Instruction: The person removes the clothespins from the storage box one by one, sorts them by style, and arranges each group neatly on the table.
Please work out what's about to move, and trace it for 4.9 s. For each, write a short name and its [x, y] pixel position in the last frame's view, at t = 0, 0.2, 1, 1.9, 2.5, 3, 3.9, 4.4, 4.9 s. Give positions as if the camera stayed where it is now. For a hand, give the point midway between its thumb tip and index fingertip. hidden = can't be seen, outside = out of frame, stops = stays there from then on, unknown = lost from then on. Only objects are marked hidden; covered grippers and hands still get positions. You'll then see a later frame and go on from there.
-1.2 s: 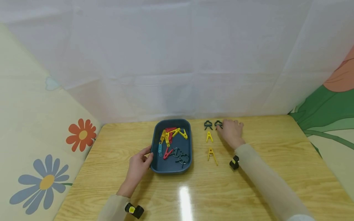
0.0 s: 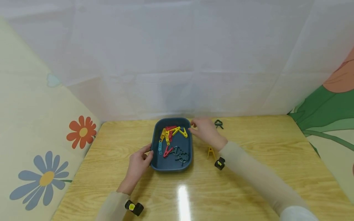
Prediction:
red clothespin: [168, 152] [168, 152] [168, 152] [167, 154] [165, 146] [176, 137] [210, 131] [218, 132] [219, 134]
right hand: [179, 128] [171, 132] [158, 149] [159, 150] [159, 146] [169, 137] [200, 134] [207, 136] [207, 138]

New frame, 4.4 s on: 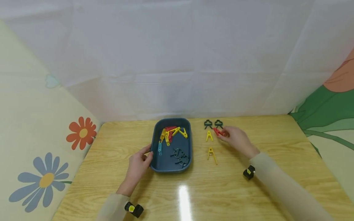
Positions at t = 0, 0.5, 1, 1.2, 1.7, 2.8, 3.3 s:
right hand: [208, 136] [208, 138] [207, 139] [207, 139] [207, 140] [198, 131] [184, 129]

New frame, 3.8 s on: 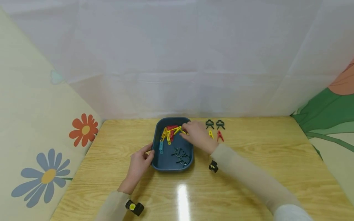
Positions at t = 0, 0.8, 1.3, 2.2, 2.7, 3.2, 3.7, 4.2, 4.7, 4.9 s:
right hand: [170, 133] [159, 136] [155, 132] [154, 132] [158, 130] [160, 129] [156, 132] [154, 132] [157, 127] [159, 127]

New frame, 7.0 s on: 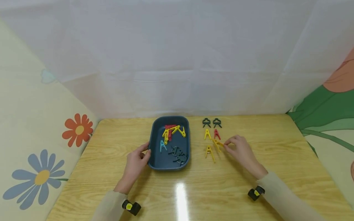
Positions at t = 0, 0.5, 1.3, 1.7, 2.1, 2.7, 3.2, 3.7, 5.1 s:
long orange-yellow clothespin: [217, 144] [222, 150] [219, 152] [220, 151] [219, 151] [220, 151] [220, 150] [220, 150] [220, 153]
right hand: [213, 145] [217, 152] [211, 150] [207, 151] [208, 152] [211, 152] [211, 152] [212, 151] [211, 154]

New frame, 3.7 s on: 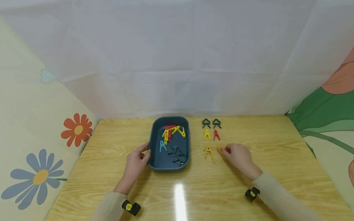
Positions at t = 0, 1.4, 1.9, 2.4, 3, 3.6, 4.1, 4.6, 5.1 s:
right hand: [211, 151] [210, 155] [212, 151] [212, 151] [210, 151] [210, 150] [199, 141] [178, 138] [164, 143]

